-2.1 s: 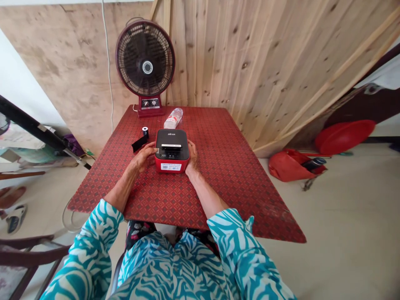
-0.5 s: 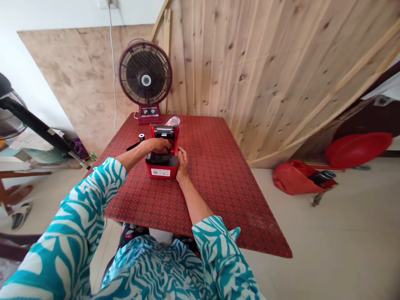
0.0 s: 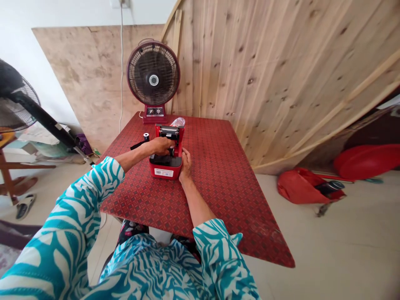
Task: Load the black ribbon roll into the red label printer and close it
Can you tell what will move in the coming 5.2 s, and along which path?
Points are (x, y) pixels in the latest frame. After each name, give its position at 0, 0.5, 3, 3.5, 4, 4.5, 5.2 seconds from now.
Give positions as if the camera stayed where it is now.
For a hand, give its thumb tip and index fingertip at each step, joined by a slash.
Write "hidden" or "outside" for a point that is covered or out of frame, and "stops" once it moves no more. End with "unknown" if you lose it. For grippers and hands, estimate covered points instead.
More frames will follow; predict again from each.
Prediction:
black ribbon roll: (146, 137) (146, 137) (149, 154) (163, 150) (167, 147) (170, 149) (169, 152)
black ribbon roll: (169, 150) (131, 134) (133, 140) stops
left hand: (167, 155)/(172, 151) (134, 137)/(132, 130) (150, 141)/(160, 139) (164, 148)/(167, 145) (168, 150)/(170, 148) (168, 153)/(173, 148) (168, 154)/(172, 156)

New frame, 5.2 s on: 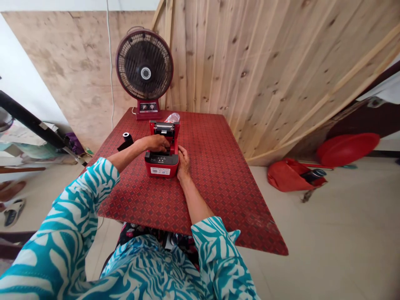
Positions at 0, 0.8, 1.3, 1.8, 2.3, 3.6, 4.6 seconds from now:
left hand: (163, 152)/(167, 154) (160, 155)/(162, 156) (159, 164)/(161, 165) (158, 167)/(162, 166) (155, 165)/(159, 162) (148, 155)/(152, 143) (148, 155)/(151, 143)
right hand: (178, 151)/(176, 146) (177, 151)/(177, 147) (177, 151)/(176, 147) (183, 126)/(174, 129) (176, 146)/(176, 142) (180, 148)/(178, 144) (179, 148)/(177, 144)

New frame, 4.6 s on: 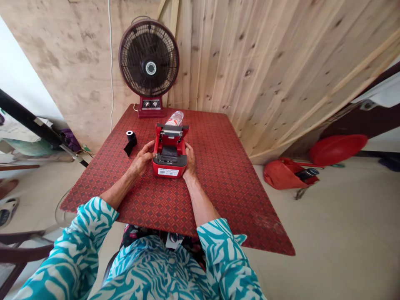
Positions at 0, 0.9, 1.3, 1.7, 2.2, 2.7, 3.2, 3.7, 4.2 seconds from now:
black ribbon roll: (169, 152) (171, 150) (168, 150) (167, 152) (172, 147) (150, 128) (149, 138) stops
left hand: (155, 155)/(156, 142) (170, 145)/(175, 144) (168, 145)/(172, 147) (169, 152)/(171, 154) (170, 149)/(175, 147) (149, 131)/(149, 122) (147, 138)/(149, 134) (126, 137)/(125, 129) (133, 137)/(132, 130)

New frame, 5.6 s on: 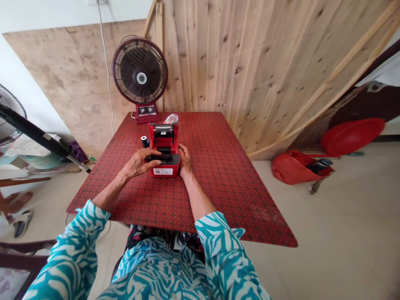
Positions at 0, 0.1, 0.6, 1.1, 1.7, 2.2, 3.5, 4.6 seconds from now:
left hand: (159, 161)/(160, 154) (160, 163)/(161, 156) (158, 164)/(160, 164) (157, 170)/(160, 167) (157, 172)/(160, 169) (152, 150)/(151, 144) (151, 157)/(152, 144) (154, 157)/(154, 147)
right hand: (178, 149)/(176, 145) (178, 149)/(176, 145) (178, 149)/(177, 145) (182, 142)/(179, 139) (177, 145)/(176, 144) (177, 147)/(176, 143) (180, 149)/(178, 147) (179, 151)/(182, 151)

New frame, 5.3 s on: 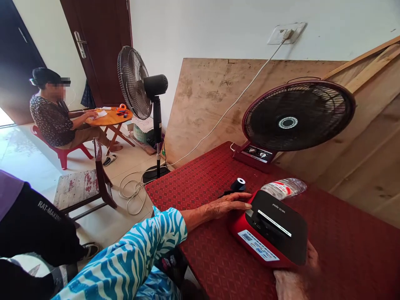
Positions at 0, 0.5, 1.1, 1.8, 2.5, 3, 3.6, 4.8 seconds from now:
red label printer: (271, 232) (264, 229) (265, 226) (265, 225) (263, 224) (260, 217) (254, 212) hidden
left hand: (252, 210)/(253, 197) (249, 203)/(255, 198) (247, 209)/(256, 196) (249, 210)/(257, 198) (248, 209)/(255, 197) (250, 208)/(254, 196) (242, 217)/(235, 210) (236, 217)/(238, 214)

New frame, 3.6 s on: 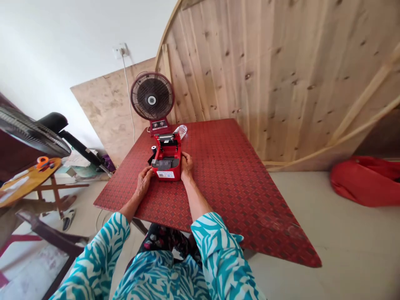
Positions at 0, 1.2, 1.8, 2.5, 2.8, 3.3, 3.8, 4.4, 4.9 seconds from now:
red label printer: (168, 162) hidden (179, 165) (175, 163) (173, 163) (174, 163) (172, 162) (167, 160) (167, 160)
left hand: (154, 169)/(155, 168) (159, 172)/(161, 169) (161, 180)/(161, 168) (158, 178)/(161, 169) (157, 177)/(159, 167) (147, 162)/(148, 156) (156, 155)/(156, 148) stops

